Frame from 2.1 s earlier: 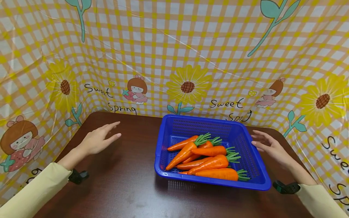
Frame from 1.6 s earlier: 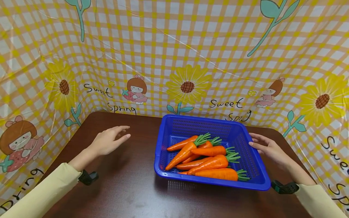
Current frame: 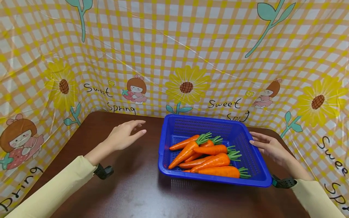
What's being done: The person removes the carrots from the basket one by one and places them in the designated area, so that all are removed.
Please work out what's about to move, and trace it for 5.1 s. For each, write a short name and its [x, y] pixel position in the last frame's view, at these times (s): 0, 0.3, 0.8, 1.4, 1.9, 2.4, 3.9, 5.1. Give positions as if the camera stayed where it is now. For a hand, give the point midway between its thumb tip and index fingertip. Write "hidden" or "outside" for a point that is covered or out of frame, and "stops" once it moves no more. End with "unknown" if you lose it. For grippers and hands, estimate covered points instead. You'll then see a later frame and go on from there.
left hand: [156, 126] [163, 123] [179, 117] [197, 118] [207, 118] [216, 125] [231, 149] [231, 155]

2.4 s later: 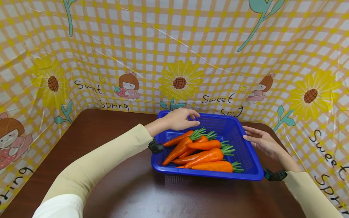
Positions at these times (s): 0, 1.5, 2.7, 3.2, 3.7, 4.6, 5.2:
left hand: [209, 120] [224, 144] [224, 149] [223, 152] stops

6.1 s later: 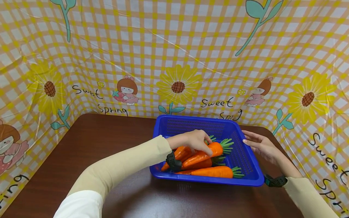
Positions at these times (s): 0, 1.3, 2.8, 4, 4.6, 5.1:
orange carrot with green top: [204, 154] [185, 136] [156, 129] [140, 134] [140, 144] [138, 150]
left hand: [221, 148] [199, 129] [169, 120] [151, 124] [150, 134] [148, 141]

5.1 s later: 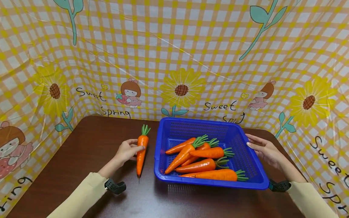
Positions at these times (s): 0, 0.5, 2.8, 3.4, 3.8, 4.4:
left hand: [152, 143] [152, 144] [151, 144] [150, 144] [147, 139] [149, 132]

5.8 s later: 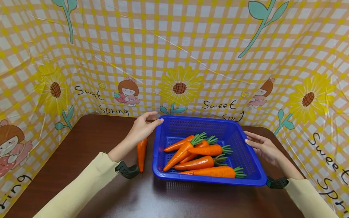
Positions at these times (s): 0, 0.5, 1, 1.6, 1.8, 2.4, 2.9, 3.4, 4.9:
left hand: [170, 116] [183, 116] [195, 119] [207, 119] [211, 120] [222, 129] [233, 141] [237, 150] [229, 168]

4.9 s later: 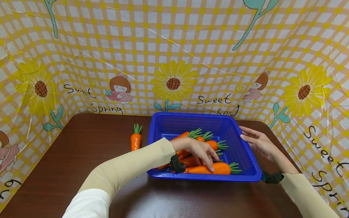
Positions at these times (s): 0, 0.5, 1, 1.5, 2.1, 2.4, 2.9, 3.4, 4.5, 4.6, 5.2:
orange carrot with green top: [209, 169] [209, 169] [209, 169] [209, 169] [209, 169] [209, 169] [208, 168] [207, 167] [200, 155] [200, 155] [196, 145]
left hand: [224, 163] [225, 166] [225, 166] [225, 166] [225, 166] [225, 166] [225, 165] [224, 164] [217, 149] [216, 148] [210, 140]

